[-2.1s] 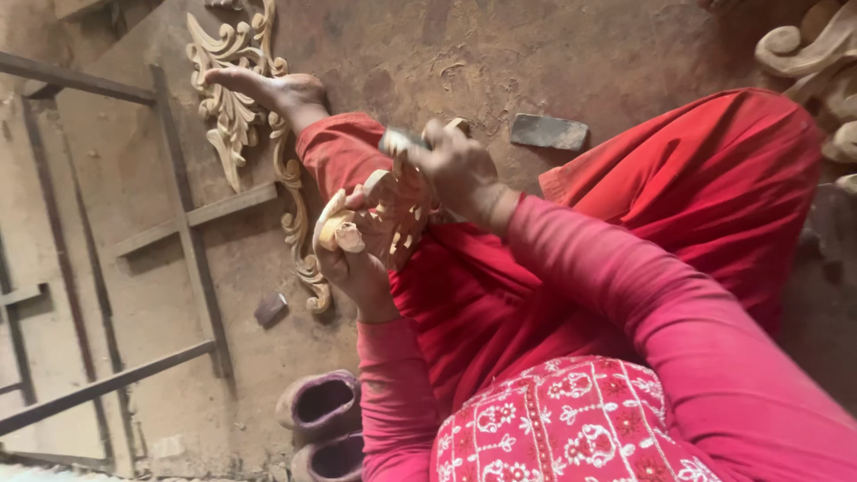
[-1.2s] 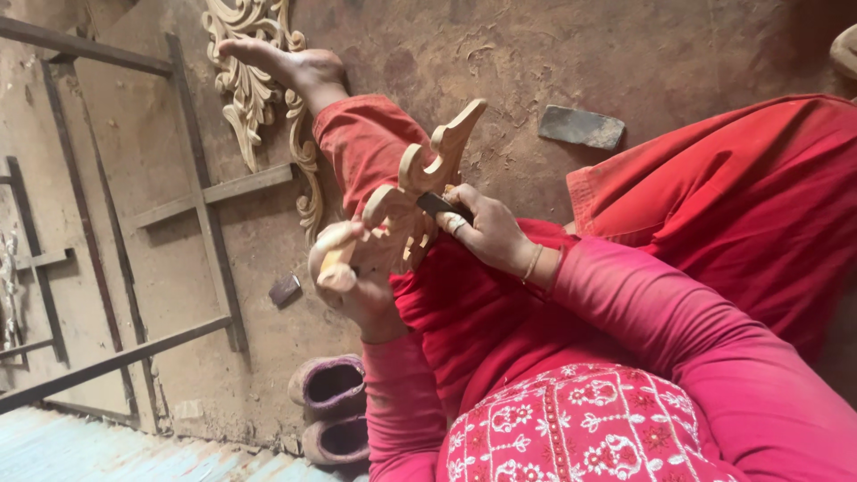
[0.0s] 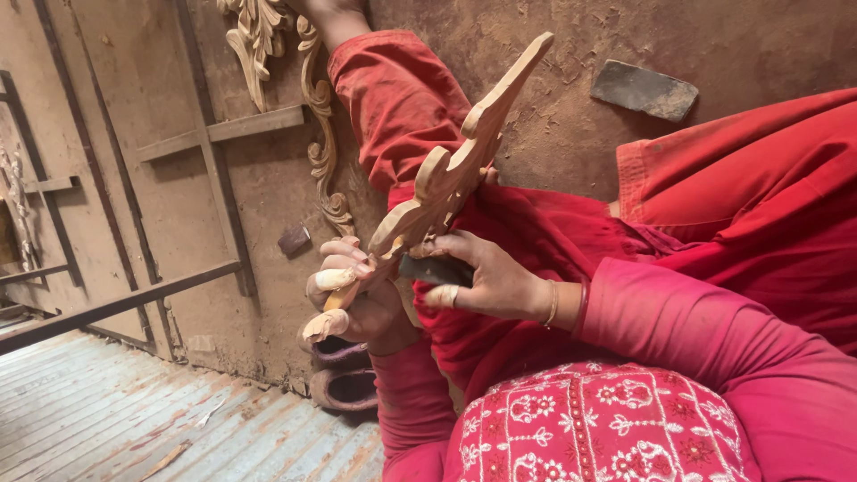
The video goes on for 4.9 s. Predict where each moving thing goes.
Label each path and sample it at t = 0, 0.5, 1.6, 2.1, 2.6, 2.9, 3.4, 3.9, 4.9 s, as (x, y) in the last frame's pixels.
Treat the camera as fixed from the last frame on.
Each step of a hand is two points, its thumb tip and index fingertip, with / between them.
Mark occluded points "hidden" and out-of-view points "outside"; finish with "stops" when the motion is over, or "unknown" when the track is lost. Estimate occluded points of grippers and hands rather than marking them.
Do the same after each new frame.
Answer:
carved wooden leaf ornament: (435, 194) (469, 189) (498, 162) (488, 174) (459, 177) (482, 174) (508, 165) (491, 169) (492, 160)
folded dark sandpaper piece: (434, 270) (452, 232) (457, 208) (455, 250) (463, 264) (442, 233) (450, 225) (444, 217) (429, 198)
left hand: (327, 333)/(352, 278) (392, 270)/(416, 238) (435, 214)/(431, 210) (417, 219)/(408, 226) (326, 271)/(357, 260) (414, 249)/(406, 252) (449, 221)/(433, 224) (397, 219)/(396, 199) (411, 217)/(402, 226)
right hand: (430, 300)/(418, 250) (454, 242)/(430, 221) (455, 227)/(431, 207) (472, 274)/(436, 239) (471, 281)/(449, 255) (457, 254)/(431, 235) (454, 240)/(430, 212) (474, 250)/(453, 216) (450, 226)/(420, 196)

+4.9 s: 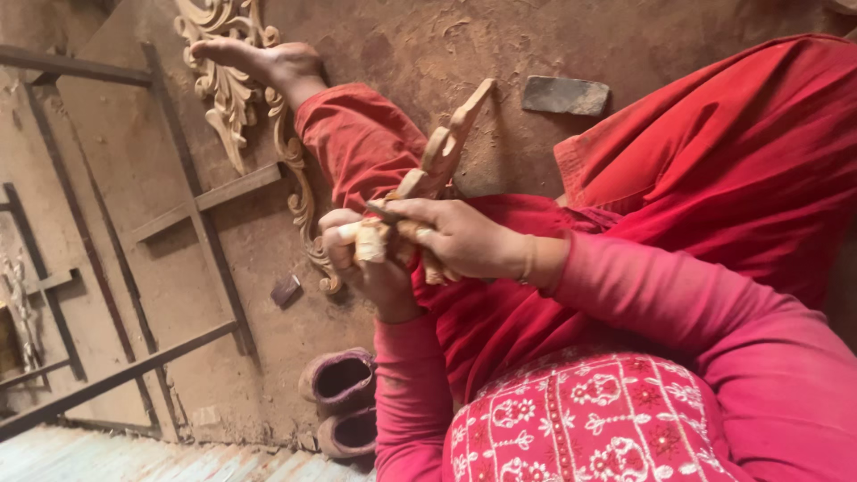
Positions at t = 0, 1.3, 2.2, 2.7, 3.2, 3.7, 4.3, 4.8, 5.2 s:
carved wooden leaf ornament: (431, 170) (423, 184) (423, 202) (434, 207) (435, 218) (422, 181) (491, 73) (482, 45) (489, 73)
folded dark sandpaper piece: (383, 213) (411, 228) hidden hidden hidden hidden hidden hidden hidden
left hand: (367, 232)/(362, 242) (391, 237)/(363, 223) (422, 226)/(415, 207) (427, 216)/(419, 201) (429, 225)/(424, 215) (406, 185)/(396, 163) (481, 84)/(468, 80) (495, 97)/(478, 89) (496, 110)/(478, 101)
right hand: (405, 235)/(375, 213) (435, 242)/(418, 222) (430, 247)/(383, 224) (432, 236)/(396, 209) (448, 236)/(417, 202) (397, 236)/(335, 213) (454, 161)/(398, 143) (478, 62)/(435, 16) (471, 142)/(409, 97)

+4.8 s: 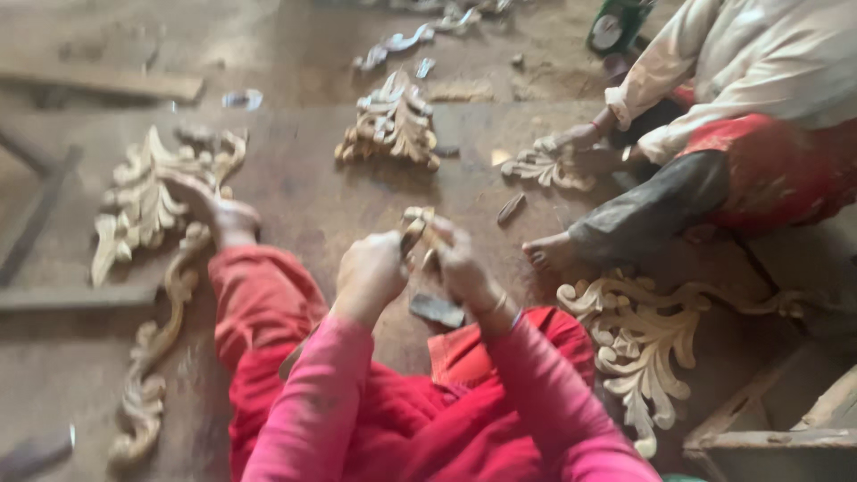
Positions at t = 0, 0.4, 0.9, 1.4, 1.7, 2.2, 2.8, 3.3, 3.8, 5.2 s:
carved wooden leaf ornament: (411, 238) (413, 248) (385, 268) (400, 273) (412, 271) (409, 283) (415, 294) (408, 308) (405, 299) (380, 321)
folded dark sandpaper piece: hidden hidden (415, 226) (429, 219) (441, 214) (441, 222) (442, 241) (450, 242) (459, 243) (435, 306)
left hand: (407, 262)/(397, 257) (410, 264)/(399, 260) (384, 274)/(365, 261) (389, 283)/(387, 270) (400, 289)/(400, 278) (390, 301)/(396, 289) (396, 311)/(399, 302) (407, 316)/(400, 302) (398, 314)/(398, 300) (397, 333)/(397, 320)
right hand: (425, 233)/(411, 213) (423, 252)/(415, 220) (416, 246)/(417, 208) (429, 224)/(436, 209) (429, 215)/(434, 211) (446, 234)/(435, 225) (454, 231)/(443, 249) (462, 244)/(433, 257) (443, 248)/(446, 241) (432, 283)/(423, 298)

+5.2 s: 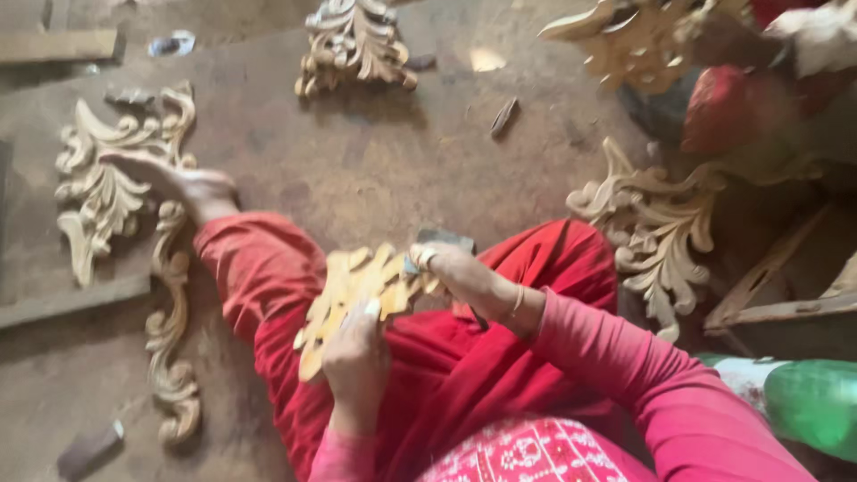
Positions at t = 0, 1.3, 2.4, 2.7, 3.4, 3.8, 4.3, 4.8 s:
carved wooden leaf ornament: (355, 297) (272, 323) (260, 307) (256, 250) (367, 205) (367, 206) (358, 210) (359, 219)
folded dark sandpaper piece: (414, 264) (273, 304) (301, 277) (361, 271) (424, 196) hidden hidden hidden
left hand: (377, 305)/(373, 292) (261, 350)/(251, 332) (248, 334)/(231, 308) (238, 281)/(221, 249) (366, 216)/(351, 222) (366, 211)/(354, 213) (357, 213)/(340, 203) (363, 212)/(343, 205)
right hand: (405, 240)/(399, 258) (297, 309)/(259, 296) (300, 296)/(277, 275) (358, 286)/(348, 258) (413, 209)/(414, 180) (399, 209)/(395, 191) (381, 210)/(373, 189) (376, 219)/(362, 198)

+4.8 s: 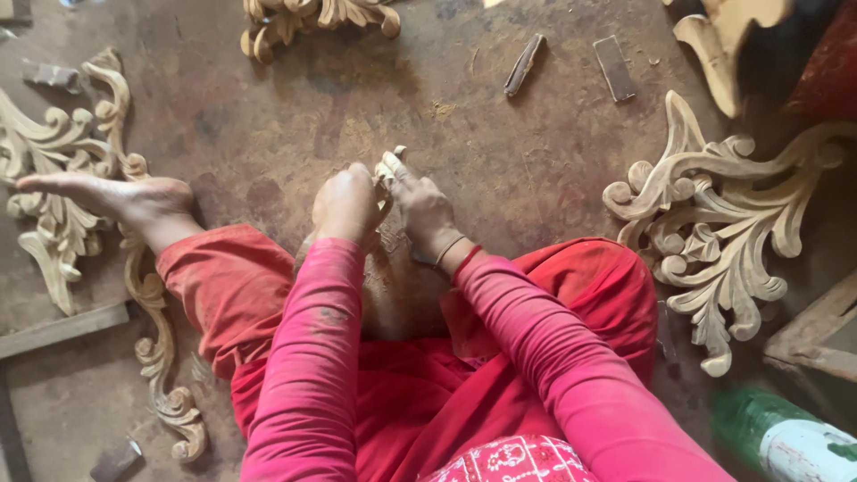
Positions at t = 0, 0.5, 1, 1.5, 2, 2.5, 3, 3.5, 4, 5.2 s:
folded dark sandpaper piece: hidden hidden (401, 154) (388, 160) (397, 163) (396, 159) (394, 155) (389, 161) (396, 156) (386, 180)
left hand: (386, 193)/(361, 186) (382, 183)/(367, 186) (386, 187)/(368, 188) (387, 196)/(369, 188) (381, 189)/(371, 193) (377, 197)/(370, 193) (377, 196)/(368, 195) (371, 205)/(364, 202) (361, 211)/(356, 209) (375, 204)/(376, 206)
right hand: (404, 191)/(383, 167) (398, 182)/(379, 162) (393, 160)/(406, 153) (389, 164)/(396, 166) (386, 160)/(393, 165) (386, 154)/(388, 169) (387, 160)/(392, 166) (392, 163)/(398, 165) (390, 163)/(400, 148) (388, 178)/(382, 185)

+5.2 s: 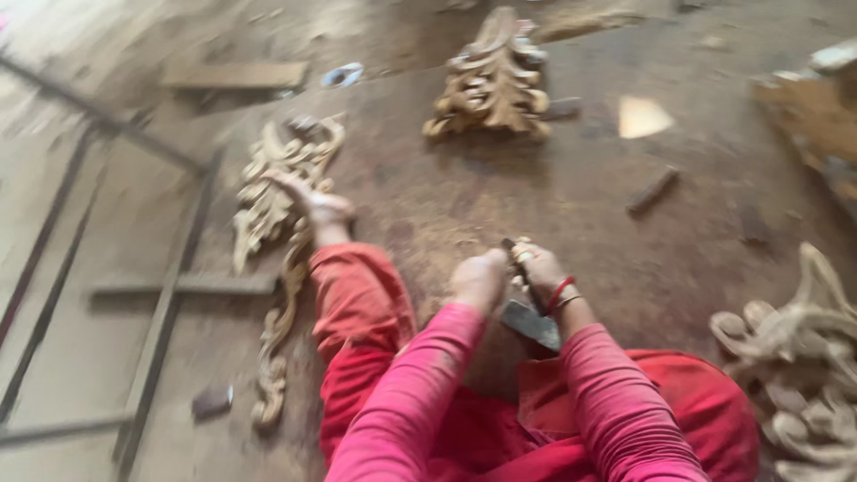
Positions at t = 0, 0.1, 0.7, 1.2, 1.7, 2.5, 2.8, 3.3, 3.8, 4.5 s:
carved wooden leaf ornament: (509, 272) (509, 273) (506, 250) (507, 256) (506, 259) (509, 257) (509, 256) (510, 261) (511, 258) (503, 266)
folded dark sandpaper piece: (512, 250) (518, 254) (524, 245) (529, 237) (523, 236) (525, 231) (519, 231) (520, 238) (529, 239) (533, 229)
left hand: (497, 264)/(497, 266) (499, 265)/(499, 267) (500, 252)/(492, 252) (505, 261)/(495, 258) (502, 261)/(491, 256) (497, 261)/(492, 258) (496, 262)/(494, 258) (496, 261)/(492, 259) (498, 263)/(494, 257) (488, 280)/(481, 250)
right hand: (514, 249)/(507, 253) (519, 252)/(511, 256) (542, 247)/(532, 249) (523, 241)/(530, 227) (521, 235)/(522, 226) (526, 228)/(530, 224) (523, 228)/(528, 226) (523, 241)/(523, 234) (532, 247)/(528, 240) (530, 228)/(536, 220)

